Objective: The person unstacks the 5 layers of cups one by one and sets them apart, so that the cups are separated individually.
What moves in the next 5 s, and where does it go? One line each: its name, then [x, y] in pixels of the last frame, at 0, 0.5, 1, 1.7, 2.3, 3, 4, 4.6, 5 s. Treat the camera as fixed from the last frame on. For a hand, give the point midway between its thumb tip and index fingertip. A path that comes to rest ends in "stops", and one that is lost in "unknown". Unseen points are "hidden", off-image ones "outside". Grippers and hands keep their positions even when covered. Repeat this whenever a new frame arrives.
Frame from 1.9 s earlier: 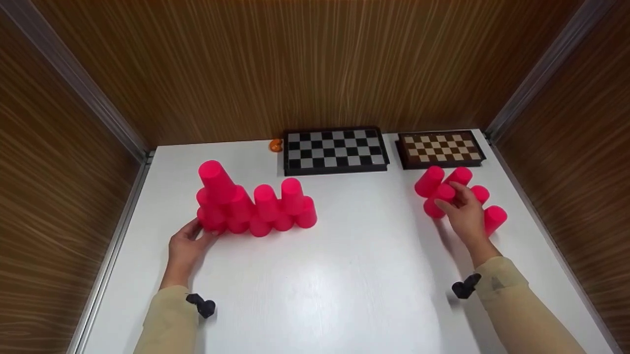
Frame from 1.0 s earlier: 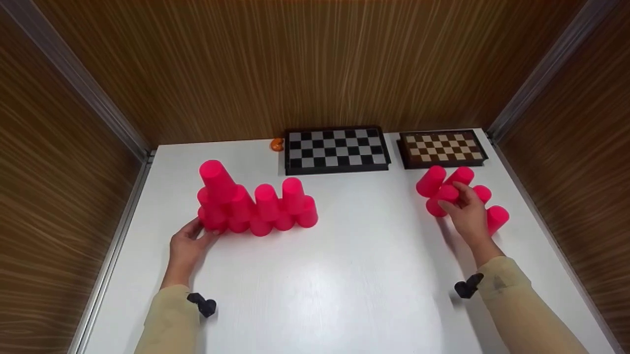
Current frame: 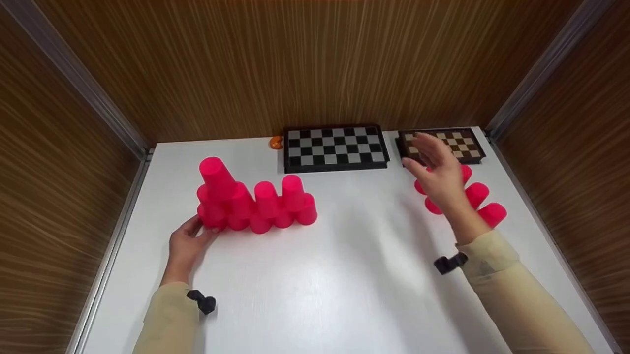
pink plastic cup: [218, 178] [218, 178] [218, 178] [215, 175] [268, 162] [376, 171] [448, 214] [456, 221] [456, 220]
right hand: [413, 146] [301, 139] [224, 157] [216, 166] [273, 150] [385, 158] [459, 200] [468, 206] [467, 207]

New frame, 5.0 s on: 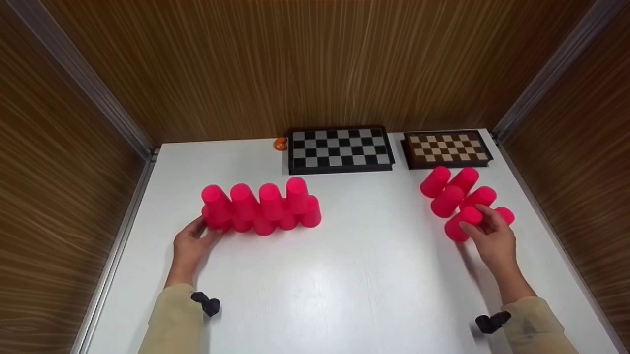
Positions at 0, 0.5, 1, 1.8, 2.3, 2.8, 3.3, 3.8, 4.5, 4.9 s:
pink plastic cup: [297, 196] [297, 196] [297, 196] [297, 196] [297, 196] [296, 194] [301, 192] [356, 171] [400, 177] [404, 182]
right hand: [474, 210] [473, 211] [478, 202] [368, 175] [308, 181] [300, 185] [307, 182] [363, 160] [411, 166] [413, 171]

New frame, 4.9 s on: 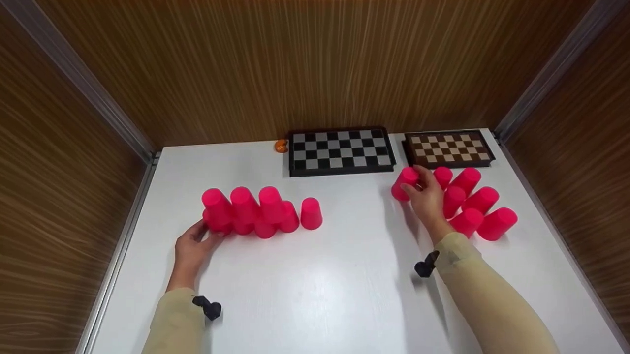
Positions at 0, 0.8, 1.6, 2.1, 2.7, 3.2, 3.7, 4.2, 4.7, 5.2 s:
pink plastic cup: [272, 205] [272, 205] [272, 205] [272, 205] [272, 205] [272, 204] [294, 192] [348, 180] [390, 185] [412, 197]
right hand: [414, 172] [418, 173] [384, 151] [300, 173] [273, 191] [274, 193] [299, 182] [354, 170] [399, 174] [422, 183]

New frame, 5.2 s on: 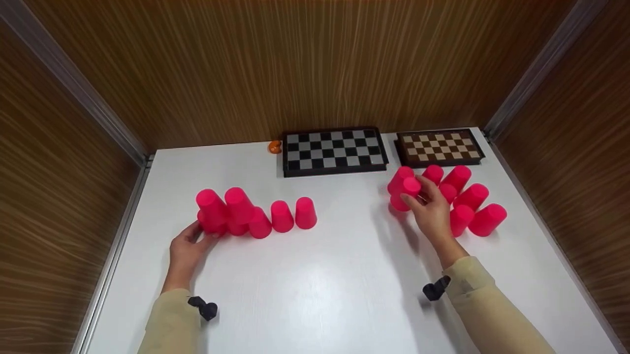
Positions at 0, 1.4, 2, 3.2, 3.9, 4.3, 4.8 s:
pink plastic cup: [239, 206] [239, 206] [239, 206] [239, 206] [242, 202] [286, 187] [359, 188]
right hand: [414, 181] [419, 188] [422, 180] [245, 184] [243, 191] [290, 177] [368, 178]

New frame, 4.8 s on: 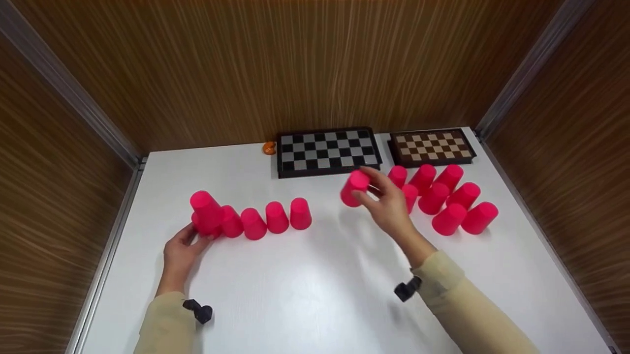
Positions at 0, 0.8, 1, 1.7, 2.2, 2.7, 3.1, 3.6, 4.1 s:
pink plastic cup: [354, 188] [414, 221] stops
right hand: [363, 178] [424, 208] [426, 210] [425, 210] [427, 206] [403, 180] [316, 172] [221, 188] [205, 200]

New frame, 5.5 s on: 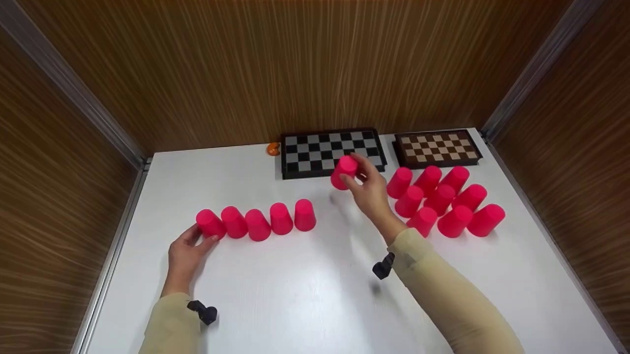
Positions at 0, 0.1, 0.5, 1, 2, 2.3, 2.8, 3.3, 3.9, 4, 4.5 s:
pink plastic cup: [344, 173] [351, 174] [362, 184] [367, 185] [364, 179] stops
pink plastic cup: [304, 215] [304, 215] [304, 215] [304, 215] [304, 215] [304, 215] [304, 215] [303, 215] [319, 209] [330, 207] [368, 200]
right hand: [351, 163] [358, 165] [371, 172] [376, 175] [379, 173] [367, 165] [317, 192] [307, 204] [325, 201] [337, 197] [374, 190]

